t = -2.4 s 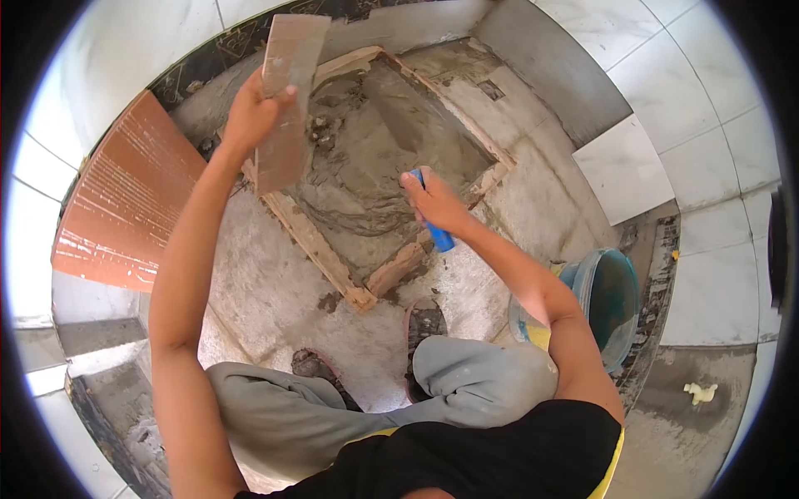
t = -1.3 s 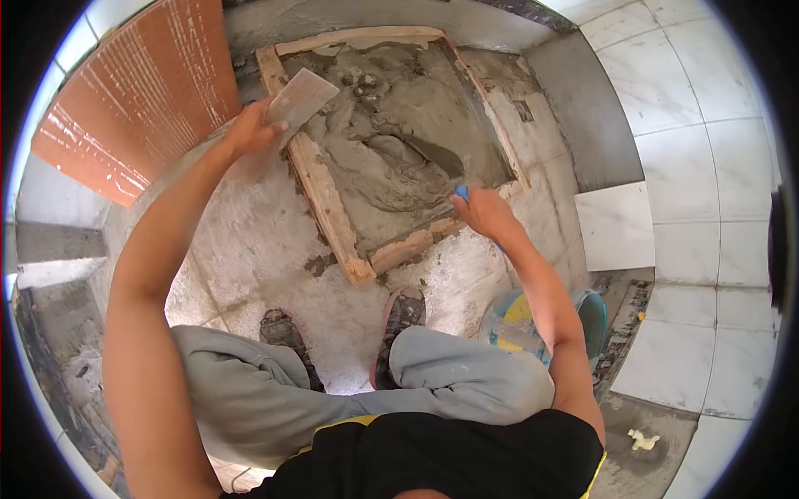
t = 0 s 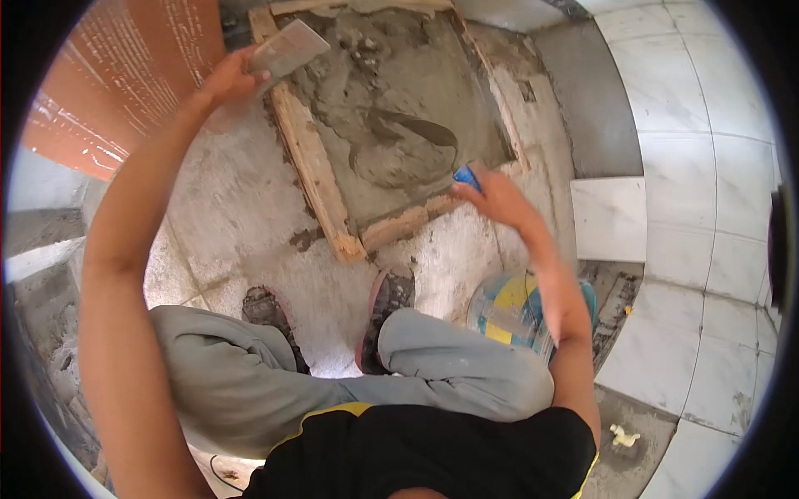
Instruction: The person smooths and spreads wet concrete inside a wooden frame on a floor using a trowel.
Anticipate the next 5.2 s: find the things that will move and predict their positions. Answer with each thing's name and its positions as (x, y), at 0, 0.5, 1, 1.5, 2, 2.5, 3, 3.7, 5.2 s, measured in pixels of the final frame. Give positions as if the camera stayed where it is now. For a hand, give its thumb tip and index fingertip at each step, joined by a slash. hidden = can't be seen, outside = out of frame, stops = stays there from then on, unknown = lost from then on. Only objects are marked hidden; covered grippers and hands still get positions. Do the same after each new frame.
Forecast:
blue-handled trowel: (453, 162) (441, 192) (482, 127) (490, 174) (473, 94) (444, 120) (507, 110) (496, 69) (402, 69)
left hand: (269, 77)/(275, 54) (265, 74)/(270, 49) (266, 72)/(270, 47) (265, 72)/(268, 48) (262, 74)/(260, 51) (267, 73)/(271, 50) (266, 73)/(266, 52) (265, 78)/(259, 64) unknown
right hand: (459, 185)/(474, 181) (453, 207)/(469, 201) (483, 147)/(499, 153) (500, 196)/(516, 186) (479, 112)/(485, 117) (459, 141)/(458, 139) (519, 141)/(520, 135) (518, 82)/(514, 81) (422, 101)/(420, 96)

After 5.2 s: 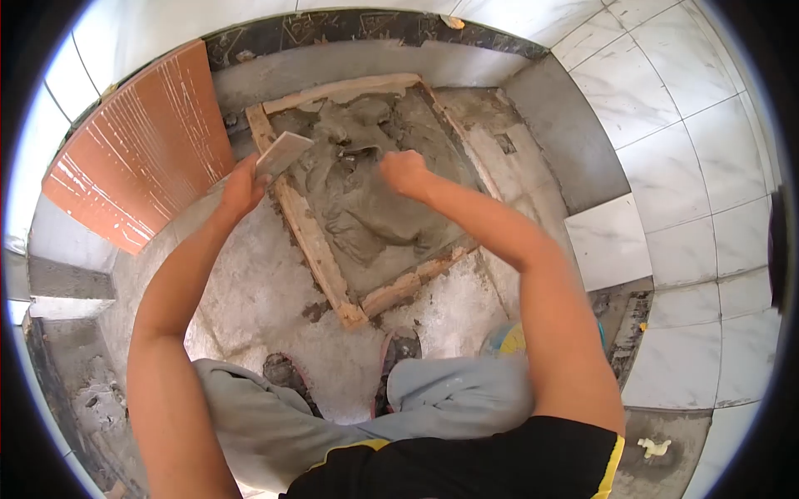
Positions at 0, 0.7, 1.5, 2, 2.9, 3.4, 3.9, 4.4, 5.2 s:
blue-handled trowel: (377, 155) (459, 144) (453, 172) (470, 165) (396, 180) (452, 199) (428, 173) (395, 154) (421, 152)
right hand: (398, 179)/(396, 175) (459, 158)/(466, 155) (474, 191)/(473, 183) (476, 182)/(483, 179) (418, 200)/(417, 195) (459, 220)/(471, 216) (432, 187)/(443, 185) (396, 164)/(412, 167) (419, 165)/(435, 169)

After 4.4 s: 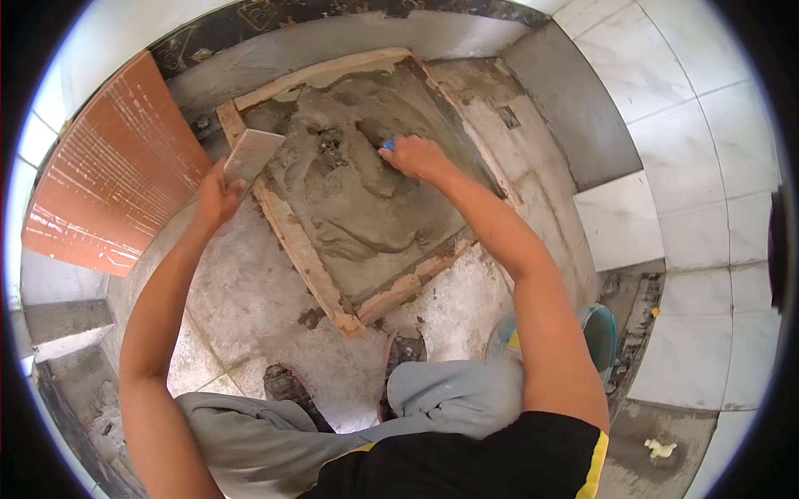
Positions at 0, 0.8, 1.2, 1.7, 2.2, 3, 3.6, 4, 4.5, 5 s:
blue-handled trowel: (383, 141) (414, 136) (417, 135) (403, 138) (378, 157) (428, 158) (394, 152) (406, 144) (354, 156) (388, 153)
right hand: (385, 153)/(405, 154) (412, 151)/(432, 153) (417, 145)/(437, 152) (406, 147)/(428, 152) (378, 171)/(402, 166) (430, 171)/(452, 171) (400, 164)/(420, 165) (414, 158)/(434, 159) (356, 170)/(378, 166) (393, 167)/(411, 164)

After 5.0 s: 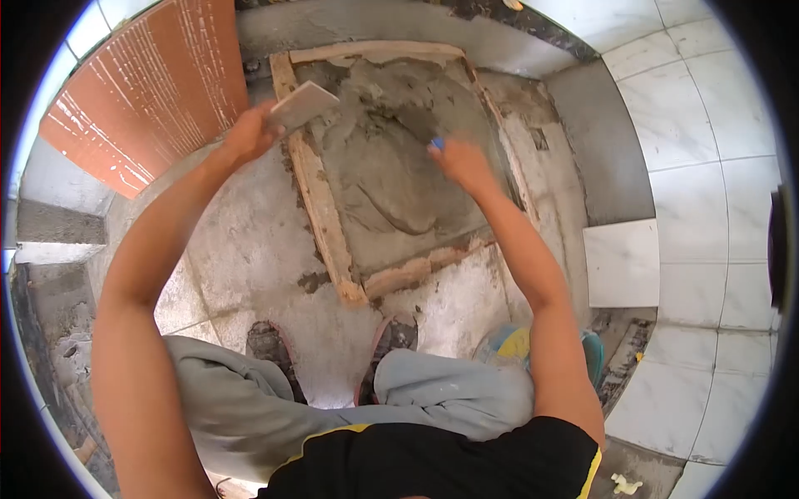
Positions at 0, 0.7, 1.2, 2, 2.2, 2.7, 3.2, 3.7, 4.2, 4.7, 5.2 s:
blue-handled trowel: (429, 137) (397, 143) (428, 131) (364, 143) (373, 144) (432, 160) (440, 142) (370, 159) (439, 145) (482, 136) (430, 197)
narrow cut tile strip: (287, 117) (285, 116) (287, 116) (281, 120) (269, 113) (236, 93) (260, 102) (265, 104) stops
left hand: (281, 126)/(285, 106) (280, 127)/(285, 105) (283, 130)/(286, 113) (281, 126)/(285, 106) (274, 118)/(280, 96) (238, 90)/(241, 69) (264, 104)/(264, 86) unknown
right hand: (431, 151)/(448, 154) (399, 158)/(418, 159) (433, 149)/(449, 154) (380, 171)/(389, 167) (382, 168)/(394, 165) (434, 171)/(446, 177) (444, 163)/(459, 163) (377, 176)/(397, 174) (442, 165)/(455, 164) (482, 147)/(487, 152) (433, 223)/(445, 222)

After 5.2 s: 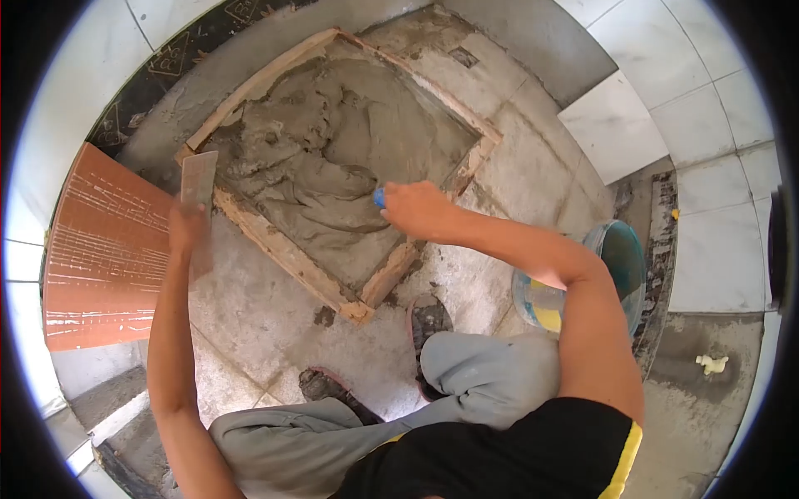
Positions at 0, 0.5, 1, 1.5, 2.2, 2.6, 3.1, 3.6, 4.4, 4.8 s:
blue-handled trowel: (368, 191) (425, 215) stops
blue and yellow plastic bucket: (582, 282) (582, 282) (586, 277) (588, 207) (483, 125) (467, 120) (456, 111) (466, 105) (599, 173) (582, 212)
left hand: (199, 205)/(191, 188) (193, 203)/(186, 192) (199, 198)/(189, 183) (195, 211)/(189, 195) (197, 217)/(189, 201) (200, 220)/(191, 199) (202, 220)/(192, 199) (202, 218)/(192, 198) (204, 220)/(193, 206) (203, 218)/(194, 207)
right hand: (383, 213)/(396, 204) (459, 226)/(473, 221) (620, 320)/(612, 318) (673, 177)/(660, 177) (494, 8)/(511, 10) (446, 1)/(477, 5) (420, 6)/(422, 8) outside/(447, 1) (671, 196)/(663, 194) (625, 243)/(621, 236)

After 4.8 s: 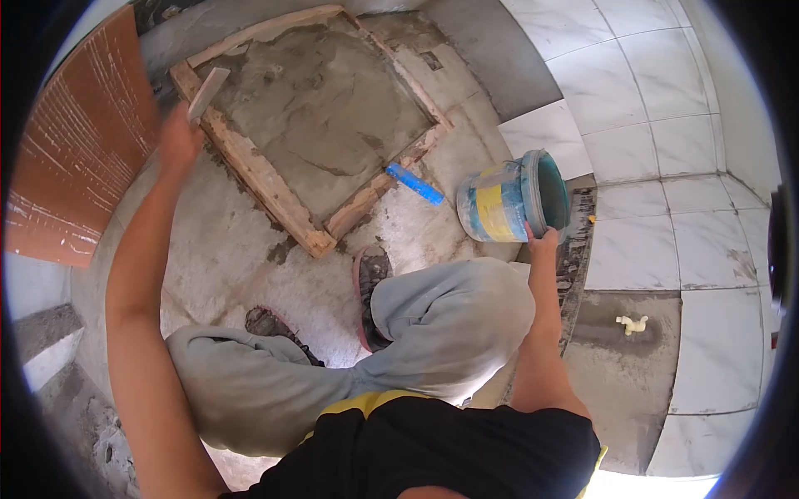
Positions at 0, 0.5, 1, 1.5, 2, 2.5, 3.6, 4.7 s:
blue-handled trowel: (391, 168) (391, 168) (399, 142) (333, 64) (322, 90) (325, 95) (330, 93) hidden
narrow cut tile strip: (200, 106) (197, 107) (199, 102) (200, 101) (200, 101) (197, 103) (199, 100) (216, 86)
left hand: (193, 125)/(188, 112) (191, 115)/(179, 98) (195, 112)/(182, 96) (199, 113)/(190, 104) (200, 112)/(192, 100) (196, 113)/(184, 98) (197, 113)/(190, 101) (202, 125)/(197, 117)
right hand: (549, 224)/(546, 220) (433, 182)/(444, 182) (418, 164)/(434, 170) (338, 76)/(348, 84) (340, 105)/(344, 107) (332, 110)/(342, 117) (339, 105)/(339, 102) (327, 118)/(318, 110)

